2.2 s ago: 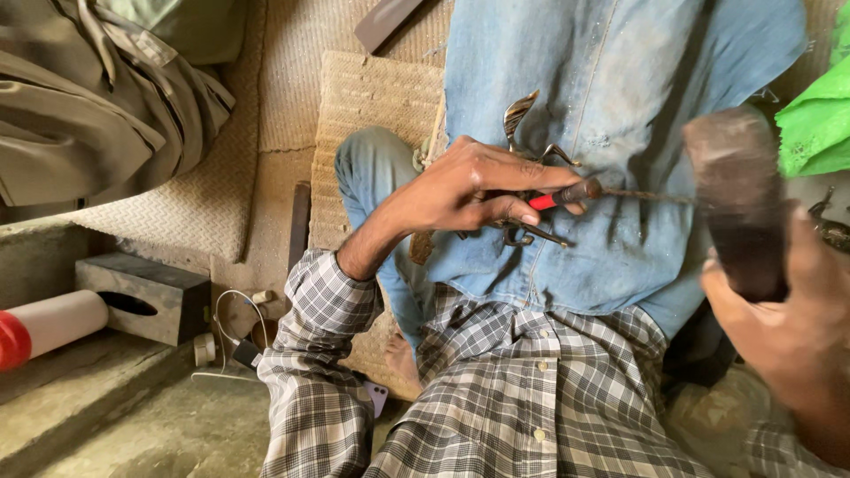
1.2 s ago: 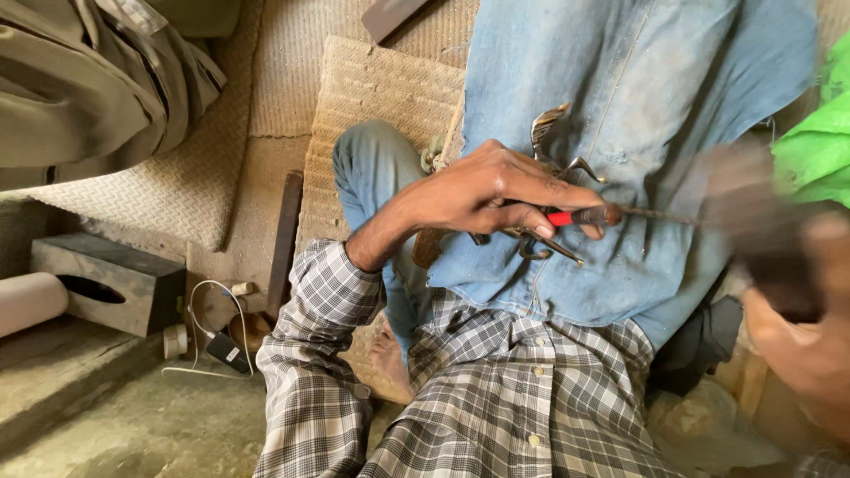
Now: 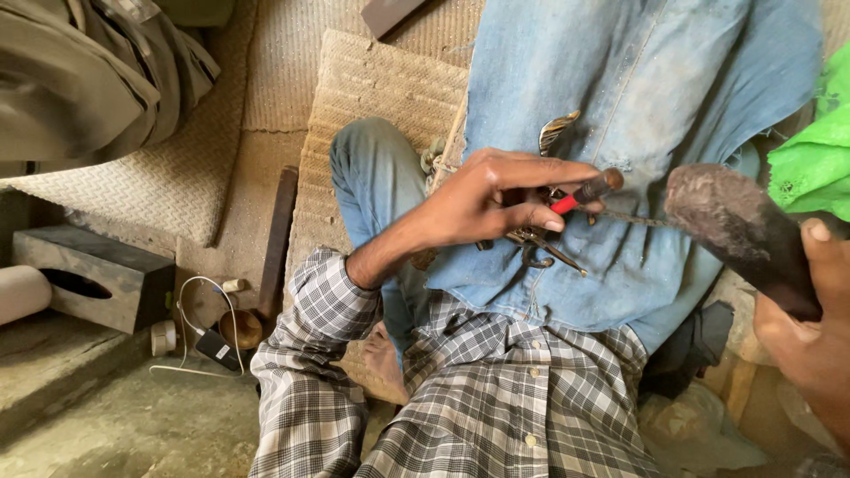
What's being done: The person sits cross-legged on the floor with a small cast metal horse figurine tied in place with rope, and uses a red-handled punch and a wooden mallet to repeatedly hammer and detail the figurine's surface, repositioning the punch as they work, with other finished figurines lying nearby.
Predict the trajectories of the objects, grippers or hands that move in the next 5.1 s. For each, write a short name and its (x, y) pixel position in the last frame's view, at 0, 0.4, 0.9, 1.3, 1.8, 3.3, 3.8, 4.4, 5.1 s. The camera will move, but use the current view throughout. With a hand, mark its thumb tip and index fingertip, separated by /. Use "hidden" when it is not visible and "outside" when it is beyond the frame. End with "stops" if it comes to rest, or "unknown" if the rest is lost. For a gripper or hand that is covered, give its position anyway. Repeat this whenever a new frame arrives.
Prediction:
red-handled metal punch: (576, 199) (575, 202) (568, 183) (572, 210) (585, 209) (598, 211) (600, 194) (527, 155) (513, 128)
dark wooden mallet stick: (750, 242) (787, 244) (757, 240) (756, 243) (766, 227) (774, 230) outside (720, 222) (594, 147)
cast metal horse figurine: (529, 235) (529, 235) (529, 235) (529, 235) (529, 235) (529, 235) (529, 235) (529, 235) (532, 177)
thin twisted rope: (627, 218) (627, 218) (627, 218) (627, 218) (627, 218) (627, 218) (627, 218) (627, 218) (557, 172)
left hand: (557, 226)/(596, 176) (556, 229)/(596, 178) (551, 222)/(580, 159) (554, 235)/(589, 186) (568, 232)/(605, 186) (577, 235)/(623, 183) (580, 225)/(620, 167) (523, 181)/(543, 125) (504, 151)/(534, 102)
right hand: (772, 291)/(815, 248) (756, 291)/(789, 262) (751, 296)/(817, 237) (766, 291)/(817, 252) (800, 282)/(836, 243) (828, 289)/(837, 223) (813, 291)/(846, 221) (649, 282)/(696, 236) (560, 211)/(584, 157)

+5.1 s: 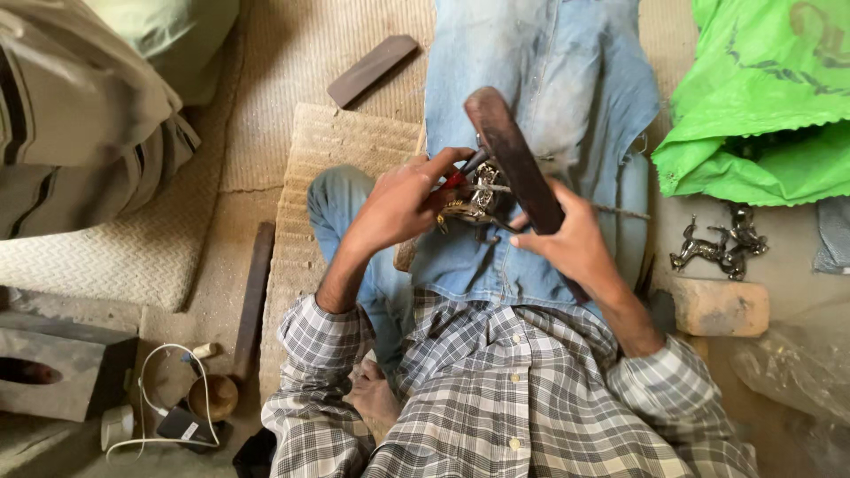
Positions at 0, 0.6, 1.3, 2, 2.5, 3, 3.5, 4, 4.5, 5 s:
red-handled metal punch: (460, 174) (464, 140) (455, 116) (443, 152) (497, 197) (499, 202) (500, 206) (503, 211) (522, 206) (528, 210)
dark wooden mallet stick: (527, 186) (532, 165) (545, 155) (577, 182) (691, 281) (713, 208) (734, 181) (616, 206) (677, 188) (669, 209)
cast metal horse figurine: (483, 194) (488, 184) (493, 174) (494, 187) (492, 204) stops
thin twisted rope: (502, 189) (513, 207) (520, 201) (523, 215) (553, 228) stops
left hand: (455, 194)/(472, 152) (464, 160)/(464, 121) (470, 117)/(451, 73) (458, 167)/(438, 126) (503, 217)/(502, 167) (501, 220)/(508, 174) (501, 226)/(510, 180) (510, 228)/(519, 182) (518, 229)/(533, 179) (526, 230)/(545, 184)
right hand: (511, 242)/(521, 196) (515, 210)/(540, 161) (515, 192)/(541, 146) (546, 233)/(569, 206) (626, 281)/(662, 269) (650, 267)/(710, 207) (678, 264)/(674, 221) (689, 253)/(663, 176) (702, 245)/(719, 159) (709, 240)/(716, 187)

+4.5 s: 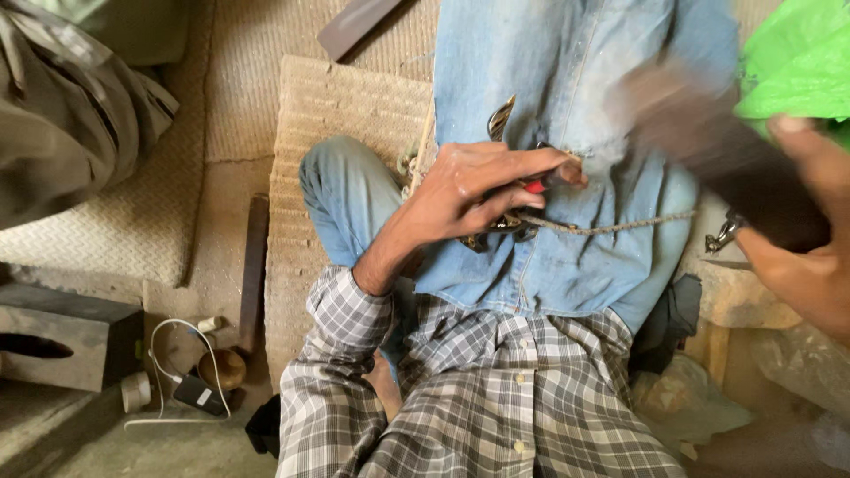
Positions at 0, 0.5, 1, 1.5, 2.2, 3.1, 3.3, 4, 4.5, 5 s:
red-handled metal punch: (545, 181) (551, 184) (556, 173) (539, 173) (535, 173) (545, 172) (547, 170) (538, 162) (538, 151) (497, 151)
dark wooden mallet stick: (730, 162) (715, 181) (832, 136) (698, 161) (683, 164) (766, 144) (776, 136) (712, 166) (830, 152) (686, 148)
left hand: (538, 204)/(560, 152) (547, 205)/(574, 157) (550, 197)/(570, 141) (540, 194)/(549, 145) (539, 196)/(557, 141) (540, 196)/(563, 138) (538, 192)/(563, 139) (547, 185)/(564, 134) (534, 182)/(549, 115) (506, 170)/(493, 127)
right hand: (747, 229)/(793, 133) (755, 219)/(778, 159) (766, 217)/(781, 145) (768, 215)/(764, 139) (768, 216)/(770, 149) (765, 235)/(771, 147) (764, 234)/(773, 146) (786, 213)/(781, 132) (761, 216)/(756, 149) (744, 201)/(730, 111)

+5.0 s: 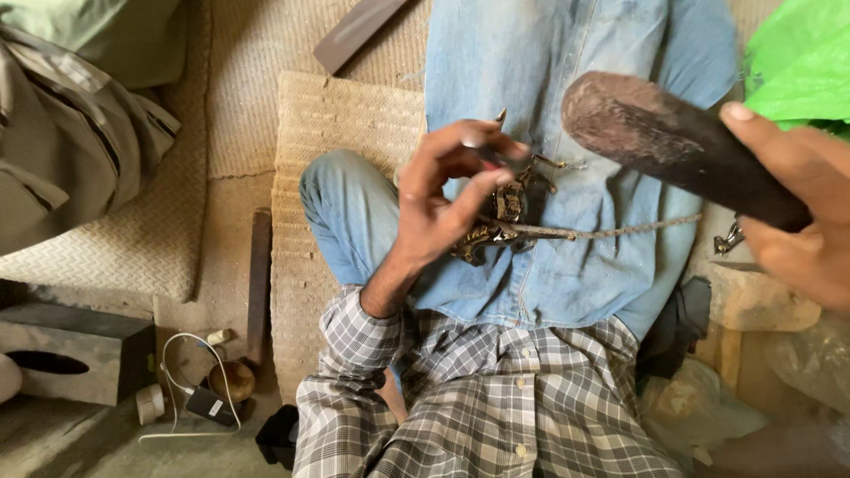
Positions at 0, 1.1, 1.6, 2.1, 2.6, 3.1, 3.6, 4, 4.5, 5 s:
red-handled metal punch: (497, 158) hidden (505, 185) (507, 187) (515, 183) (506, 176) (498, 169) (478, 194) (454, 223) (433, 249)
dark wooden mallet stick: (691, 149) (625, 168) (636, 149) (641, 152) (657, 141) (650, 172) (663, 136) (635, 168) (624, 165) (598, 209)
left hand: (507, 177)/(491, 135) (513, 199)/(492, 173) (517, 196)/(504, 165) (519, 196)/(512, 159) (527, 202)/(515, 159) (526, 206)/(514, 170) (514, 188)/(488, 151) (510, 199)/(489, 167) (504, 193)/(485, 166) (431, 264)/(431, 226)
right hand: (753, 201)/(735, 110) (736, 183)/(675, 124) (759, 178)/(685, 118) (784, 185)/(709, 117) (756, 184)/(707, 122) (759, 205)/(721, 139) (792, 164)/(730, 112) (771, 176)/(695, 131) (771, 184)/(672, 129) (565, 275)/(575, 209)

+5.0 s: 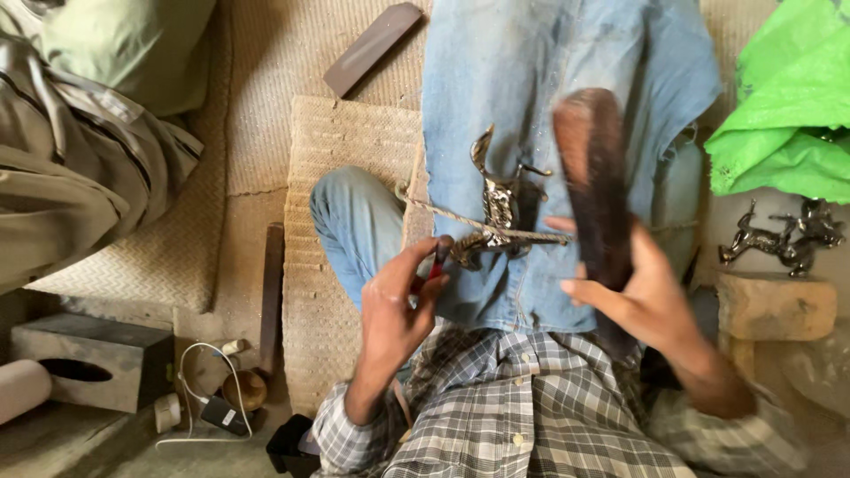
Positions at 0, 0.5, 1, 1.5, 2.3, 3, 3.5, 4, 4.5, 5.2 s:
red-handled metal punch: (438, 262) (440, 203) (438, 204) (426, 218) (551, 193) (557, 205) (553, 210) (555, 212) (557, 217) (553, 211)
dark wooden mallet stick: (600, 219) (553, 196) (591, 207) (674, 226) (838, 135) (723, 151) (720, 104) (717, 148) (722, 152) (745, 99)
cast metal horse figurine: (498, 206) (495, 180) (505, 193) (507, 227) stops
thin twisted rope: (518, 234) (514, 208) (532, 217) (550, 234) stops
left hand: (437, 276)/(436, 239) (449, 220)/(437, 175) (450, 224)/(432, 178) (446, 227)/(420, 185) (562, 223)/(553, 152) (571, 237)/(553, 166) (569, 238)/(551, 174) (570, 237)/(548, 174) (568, 238)/(557, 182) (567, 235)/(547, 176)
right hand: (570, 285)/(578, 220) (528, 244)/(540, 177) (558, 245)/(575, 195) (619, 277)/(643, 231) (796, 238)/(819, 182) (829, 174)/(764, 111) (804, 169)/(759, 84) (816, 166)/(769, 82) (817, 168)/(770, 84) (823, 175)/(778, 90)

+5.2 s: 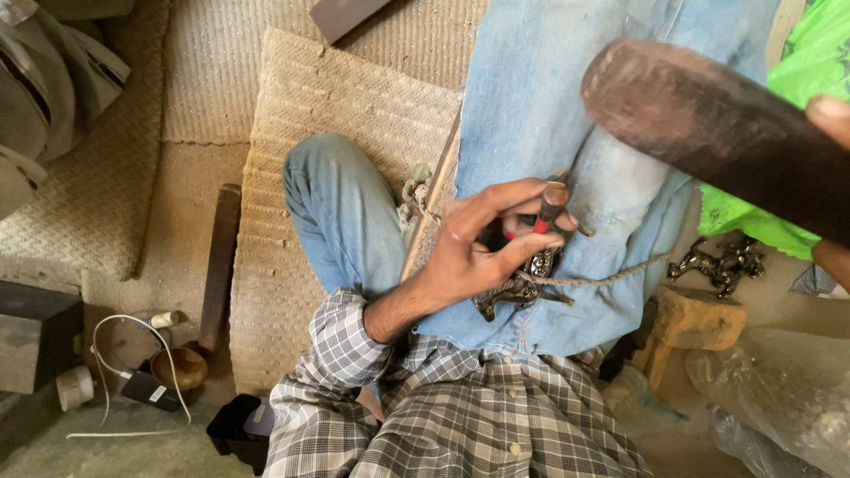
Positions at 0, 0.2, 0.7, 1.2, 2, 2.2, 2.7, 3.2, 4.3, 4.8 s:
red-handled metal punch: (546, 218) (545, 216) (545, 217) (546, 220) (538, 224) (538, 226) (536, 227) (536, 226) (512, 199) (530, 201)
dark wooden mallet stick: (730, 133) (731, 132) (694, 187) (729, 132) (707, 142) (707, 148) (684, 184) (689, 175) (665, 179) (779, 138)
left hand: (553, 242)/(549, 182) (551, 243)/(552, 184) (551, 241)/(551, 181) (551, 246)/(548, 182) (546, 249)/(544, 194) (543, 250)/(543, 196) (542, 250)/(542, 201) (543, 250)/(540, 198) (524, 223)/(528, 185) (532, 222)/(548, 189)
right hand: (769, 217)/(763, 133) (771, 217)/(764, 133) (768, 219)/(760, 134) (769, 222)/(762, 138) (763, 221)/(751, 138) (762, 221)/(749, 139) (762, 221)/(746, 141) (771, 224)/(753, 144) (760, 242)/(715, 154) (781, 231)/(764, 158)

